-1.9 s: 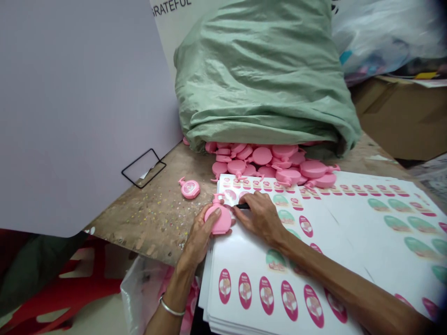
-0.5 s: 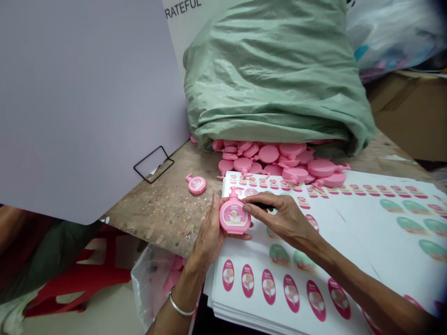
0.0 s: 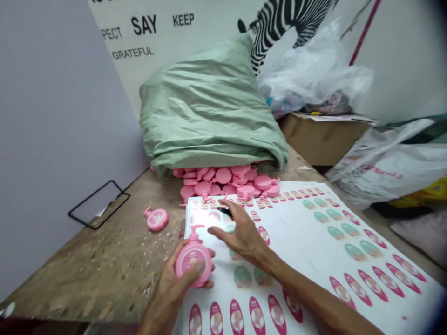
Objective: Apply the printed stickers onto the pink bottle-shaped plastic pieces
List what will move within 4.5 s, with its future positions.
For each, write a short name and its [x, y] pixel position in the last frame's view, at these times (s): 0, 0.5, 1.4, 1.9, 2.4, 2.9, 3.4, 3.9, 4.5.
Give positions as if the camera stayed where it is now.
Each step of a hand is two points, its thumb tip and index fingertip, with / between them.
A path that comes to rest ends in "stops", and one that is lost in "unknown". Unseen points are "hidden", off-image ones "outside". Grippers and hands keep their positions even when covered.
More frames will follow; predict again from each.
small black blade tool: [225, 211] [248, 194] [222, 211] [225, 212] [233, 217] [231, 221] [225, 220] [248, 199] [286, 173]
pink plastic toy bottle: [193, 263] [155, 241] [151, 245] stops
pink plastic toy bottle: hidden hidden [202, 225] [202, 225] [205, 228] [207, 230] [206, 231] [176, 260] [155, 218]
left hand: [202, 255]/[196, 242] [166, 231]/[152, 223] [206, 215]/[205, 215] [206, 213]/[205, 214] [191, 210]/[207, 211] [189, 212]/[209, 210] [205, 218]/[211, 214] [181, 245]/[179, 242] [195, 232]/[190, 215]
right hand: [214, 226]/[220, 201] [244, 195]/[244, 195] [224, 209]/[225, 213] [218, 213]/[225, 214] [217, 219]/[214, 219] [215, 223]/[212, 222] [216, 221]/[215, 220] [235, 207]/[238, 194] [275, 172]/[283, 184]

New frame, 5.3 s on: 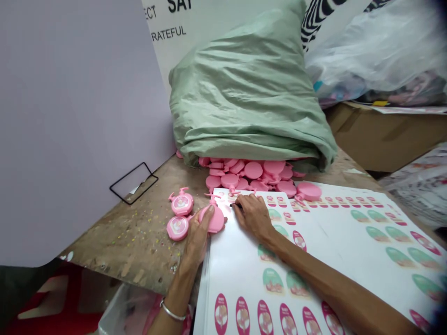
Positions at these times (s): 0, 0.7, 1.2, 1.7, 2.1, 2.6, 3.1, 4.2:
small black blade tool: [235, 205] [236, 202] hidden hidden hidden hidden [255, 217] [327, 188]
pink plastic toy bottle: [212, 219] [212, 218] [214, 221] [230, 227] [229, 226] [229, 227] [228, 229] [180, 228]
round pink printed sticker: hidden [222, 198] [232, 207] [231, 227] [230, 226] [230, 226] [231, 229] [180, 227]
left hand: [216, 206]/[218, 206] [214, 209]/[218, 211] [207, 209]/[214, 205] [213, 212]/[230, 209] [209, 211]/[227, 207] [208, 211]/[229, 207] [230, 219]/[232, 214] [169, 199]/[165, 202]
right hand: [236, 205]/[237, 208] [227, 203]/[236, 205] [242, 202]/[237, 203] [242, 220]/[234, 216] [239, 222]/[232, 214] [239, 219]/[234, 214] [245, 215]/[245, 204] [306, 191]/[312, 187]

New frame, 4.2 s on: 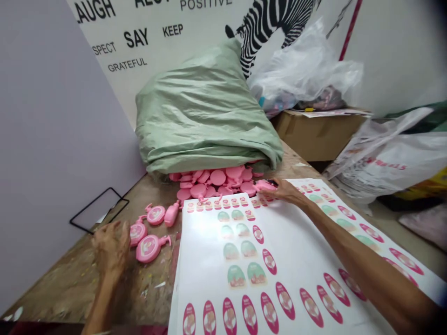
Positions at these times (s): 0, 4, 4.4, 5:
small black blade tool: [272, 183] [409, 231] [348, 244] [259, 262]
pink plastic toy bottle: [265, 188] hidden [174, 304] [197, 297]
printed sticker sheet: [230, 265] [333, 249] [322, 242] [322, 242]
right hand: [257, 189]/[264, 184] [377, 227]/[378, 233] unknown

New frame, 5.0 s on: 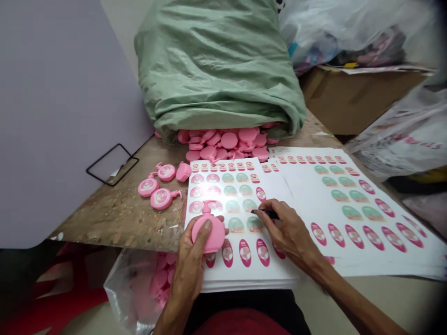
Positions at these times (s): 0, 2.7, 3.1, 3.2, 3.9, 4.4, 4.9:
small black blade tool: [267, 213] [227, 226] [227, 224] [226, 224] [223, 162] [217, 157] [230, 211]
pink plastic toy bottle: [208, 233] hidden [203, 233] [201, 233] [169, 216] [162, 200] [162, 200]
pink plastic toy bottle: hidden hidden hidden hidden hidden [196, 168] [171, 229]
right hand: [257, 211]/[259, 212] [216, 227]/[213, 221] [217, 224]/[213, 219] [218, 223]/[220, 213] [221, 166]/[222, 159] [214, 159]/[217, 169] [222, 207]/[226, 210]

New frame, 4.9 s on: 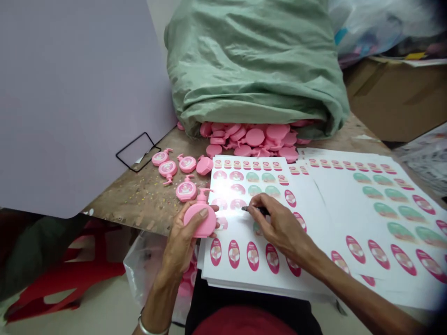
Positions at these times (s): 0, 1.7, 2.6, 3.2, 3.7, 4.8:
small black blade tool: [257, 210] [247, 224] [244, 225] [215, 163] [224, 182] [256, 201]
pink plastic toy bottle: [204, 166] [204, 166] [204, 166] [204, 166] [208, 173] [225, 210]
pink plastic toy bottle: [200, 220] [214, 232] [180, 215] [164, 207] [156, 192] [156, 192]
left hand: [207, 207]/[205, 201] [195, 211]/[213, 208] unknown
right hand: [250, 205]/[252, 208] [231, 226]/[225, 220] [231, 224]/[229, 216] [215, 177]/[213, 159] [210, 172]/[211, 180] [249, 199]/[256, 202]

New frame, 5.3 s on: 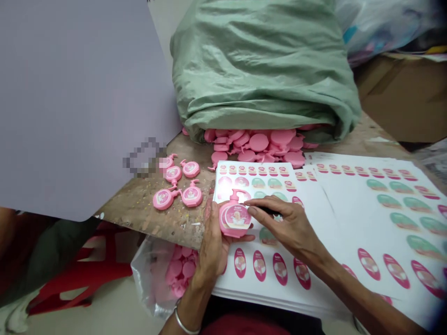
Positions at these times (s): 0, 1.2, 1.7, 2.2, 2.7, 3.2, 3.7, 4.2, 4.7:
small black blade tool: [265, 210] [304, 205] [311, 203] [312, 205] [301, 209] [291, 214] [284, 214] stops
pink plastic toy bottle: [235, 218] [196, 193] stops
pink plastic toy bottle: hidden hidden hidden [264, 203] [253, 218] stops
round pink printed sticker: hidden [272, 201] [281, 199] [305, 186] [273, 197] [257, 220] [254, 219] stops
left hand: [216, 201]/[223, 194] [194, 169]/[186, 162] [265, 148]/[265, 135] [283, 217]/[259, 187] [267, 224]/[260, 207] [237, 197]/[254, 200] [236, 197]/[250, 193] [235, 196]/[250, 192] [234, 196]/[245, 188]
right hand: [251, 209]/[247, 205] [285, 197]/[280, 202] [296, 196]/[289, 205] [317, 186]/[309, 201] [284, 193]/[279, 205] [269, 212]/[261, 207] stops

